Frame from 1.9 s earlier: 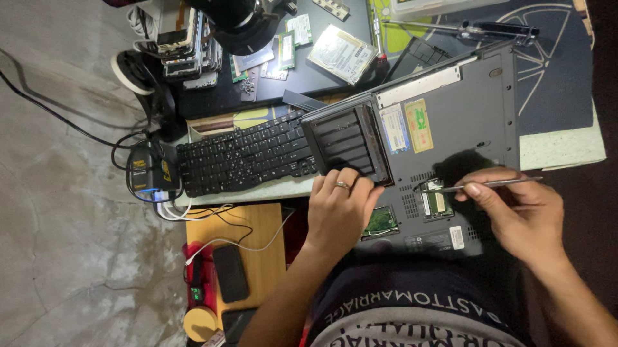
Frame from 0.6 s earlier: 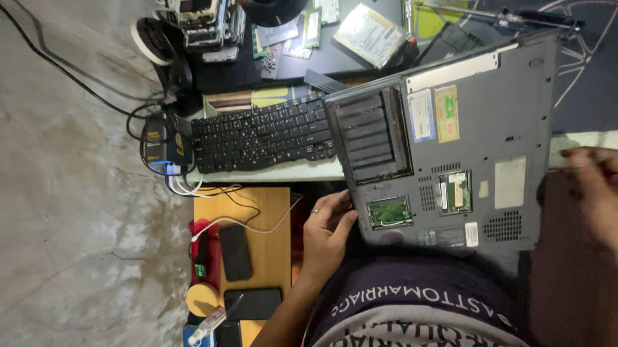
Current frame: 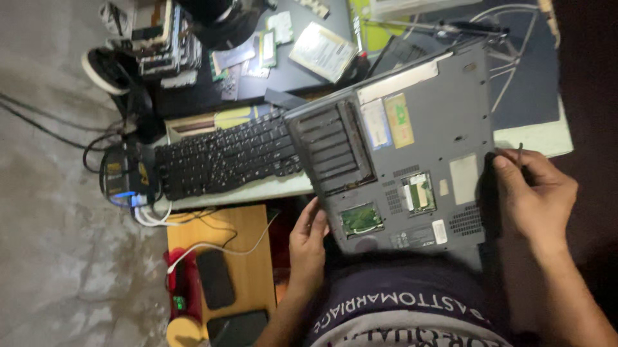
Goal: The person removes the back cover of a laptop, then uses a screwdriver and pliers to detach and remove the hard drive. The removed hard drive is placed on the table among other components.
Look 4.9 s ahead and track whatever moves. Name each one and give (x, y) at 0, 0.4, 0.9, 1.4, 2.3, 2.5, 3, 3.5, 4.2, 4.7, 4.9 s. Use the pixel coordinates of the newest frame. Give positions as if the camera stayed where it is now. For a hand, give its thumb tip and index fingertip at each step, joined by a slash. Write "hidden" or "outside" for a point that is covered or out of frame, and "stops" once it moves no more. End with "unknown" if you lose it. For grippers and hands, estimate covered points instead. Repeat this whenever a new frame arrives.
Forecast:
gray laptop: (401, 162) (401, 158) (403, 157) (403, 164) (447, 155) (467, 155) (476, 169) (475, 200) (541, 211) (434, 214) (371, 216)
thin metal pry tool: (520, 158) (533, 149) (528, 147) (516, 137) hidden hidden hidden hidden hidden hidden hidden
left hand: (322, 212)/(324, 196) (322, 209)/(326, 195) (319, 204)/(326, 194) (320, 209)/(319, 199) (339, 192)/(341, 179) (357, 188)/(356, 172) (360, 179)/(355, 170) (359, 198)/(355, 190) (407, 199)/(402, 189) (325, 235)/(316, 214) (279, 238)/(269, 222)
right hand: (499, 161)/(500, 156) (511, 156)/(509, 147) (505, 153)/(507, 147) (496, 147)/(509, 139) (548, 129)/(539, 134) (581, 136)/(557, 113) (599, 162)/(571, 153) (609, 193)/(580, 190) outside (555, 200)/(546, 180) (479, 197)/(439, 190)

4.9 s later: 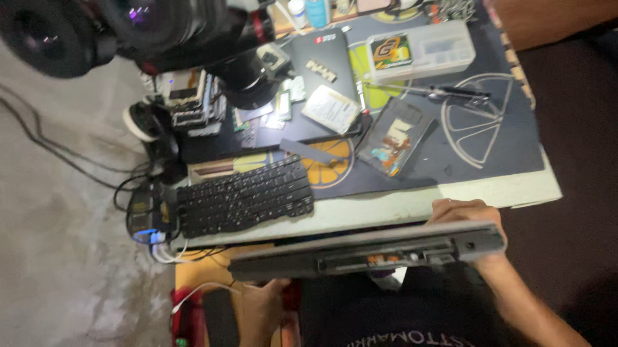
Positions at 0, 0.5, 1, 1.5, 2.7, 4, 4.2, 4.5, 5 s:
gray laptop: (372, 255) (343, 257) (355, 241) (320, 245) (359, 229) (367, 226) (368, 224) stops
thin metal pry tool: hidden hidden hidden hidden hidden (443, 244) (438, 253) (486, 250) (445, 250)
left hand: (284, 279)/(275, 263) (274, 288)/(270, 278) (273, 261)/(268, 260) (260, 270)/(256, 268) (367, 237)/(358, 222) (373, 235)/(362, 226) (374, 232)/(363, 223) (377, 232)/(367, 220) (379, 232)/(368, 220)
right hand: (468, 236)/(433, 230) (429, 230)/(415, 224) (408, 260)/(412, 250) (379, 254)/(384, 228) (427, 239)/(426, 229) (464, 272)/(456, 260) (454, 289)/(445, 269) (478, 255)/(466, 246) (456, 278)/(451, 263)

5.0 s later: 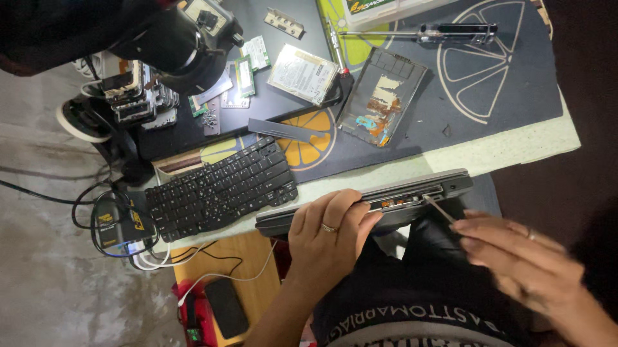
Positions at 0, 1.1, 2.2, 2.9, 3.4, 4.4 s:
thin metal pry tool: (458, 226) (511, 209) (526, 178) (499, 139) (532, 162) (480, 178)
left hand: (377, 214)/(363, 204) (379, 214)/(363, 204) (384, 216)/(373, 202) (389, 218)/(374, 202) (389, 215)/(372, 201) (354, 225)/(357, 185)
right hand: (472, 258)/(466, 241) (479, 216)/(475, 203) (530, 174)/(511, 179) (489, 140)/(483, 160) (506, 172)/(501, 188) (486, 175)/(474, 176)

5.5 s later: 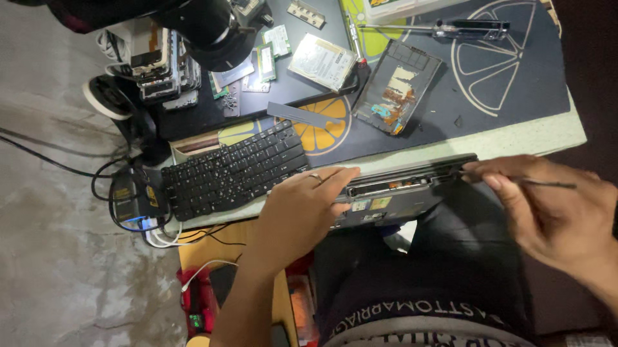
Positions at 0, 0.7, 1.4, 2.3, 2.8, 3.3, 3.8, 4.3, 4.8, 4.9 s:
gray laptop: (379, 195) (373, 198) (376, 199) (366, 211) (376, 207) (376, 202) (380, 200) (386, 199) (390, 198) (374, 203)
thin metal pry tool: (517, 180) (498, 218) (529, 136) (388, 151) (332, 146) (312, 143) (422, 130) (434, 159) (343, 322) (330, 344)
left hand: (348, 209)/(354, 170) (347, 211)/(350, 171) (351, 212)/(355, 173) (341, 206)/(351, 176) (343, 190)/(345, 185) (339, 184)/(341, 176) (356, 201)/(352, 182) (370, 200)/(362, 187) (364, 201)/(352, 190) (365, 204)/(352, 193)
right hand: (486, 177)/(481, 172) (485, 206)/(481, 206) (493, 154)/(483, 151) (369, 167)/(368, 167) (321, 168)/(326, 147) (307, 170)/(326, 159) (420, 130)/(415, 139) (435, 191)/(441, 165) (390, 305)/(402, 301) (386, 324)/(396, 316)

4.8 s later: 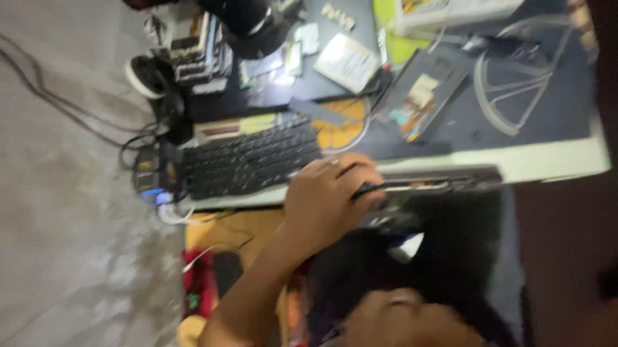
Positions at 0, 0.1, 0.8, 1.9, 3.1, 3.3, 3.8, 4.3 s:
gray laptop: (401, 195) (384, 198) (390, 208) (390, 208) (391, 202) stops
thin metal pry tool: (339, 308) (323, 328) (453, 231) (434, 249) hidden hidden hidden hidden
left hand: (375, 194)/(365, 182) (375, 197)/(365, 185) (376, 223)/(365, 212) (375, 222)/(364, 209) (371, 214)/(370, 208) (371, 215)/(374, 208) (376, 214)/(367, 207) (377, 213)/(365, 198)
right hand: (387, 300)/(399, 297) (380, 318)/(391, 311) (437, 229)/(437, 212) (423, 227)/(423, 213) (479, 201)/(467, 191) (465, 203)/(449, 179) (509, 213)/(478, 188) (503, 224)/(463, 191)

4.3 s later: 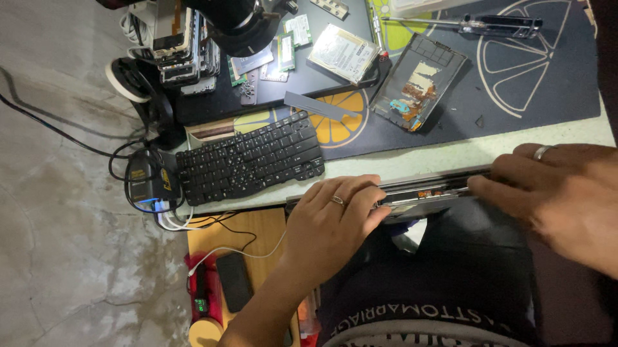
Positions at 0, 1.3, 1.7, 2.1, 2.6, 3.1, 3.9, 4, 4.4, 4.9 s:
gray laptop: (401, 198) (405, 198) (388, 197) (388, 196) (387, 199) (384, 197) (381, 195) stops
thin metal pry tool: hidden (440, 224) (491, 162) (509, 163) (538, 164) (526, 163) (553, 129) (551, 134) (479, 182) (519, 185)
left hand: (386, 211)/(373, 196) (378, 212)/(393, 198) (380, 209)/(367, 169) (376, 211)/(365, 175) (376, 212)/(363, 177) (372, 207)/(358, 173) (369, 201)/(355, 171) (369, 199)/(355, 171) (369, 197)/(360, 167) (379, 197)/(357, 170)
right hand: (513, 210)/(470, 180) (449, 210)/(439, 192) (493, 174)/(488, 164) (536, 166)/(518, 154) (520, 170)/(514, 158) (520, 165)/(502, 168) (531, 130)/(520, 147) (544, 134)/(529, 135) (512, 208)/(492, 195) (542, 195)/(527, 178)

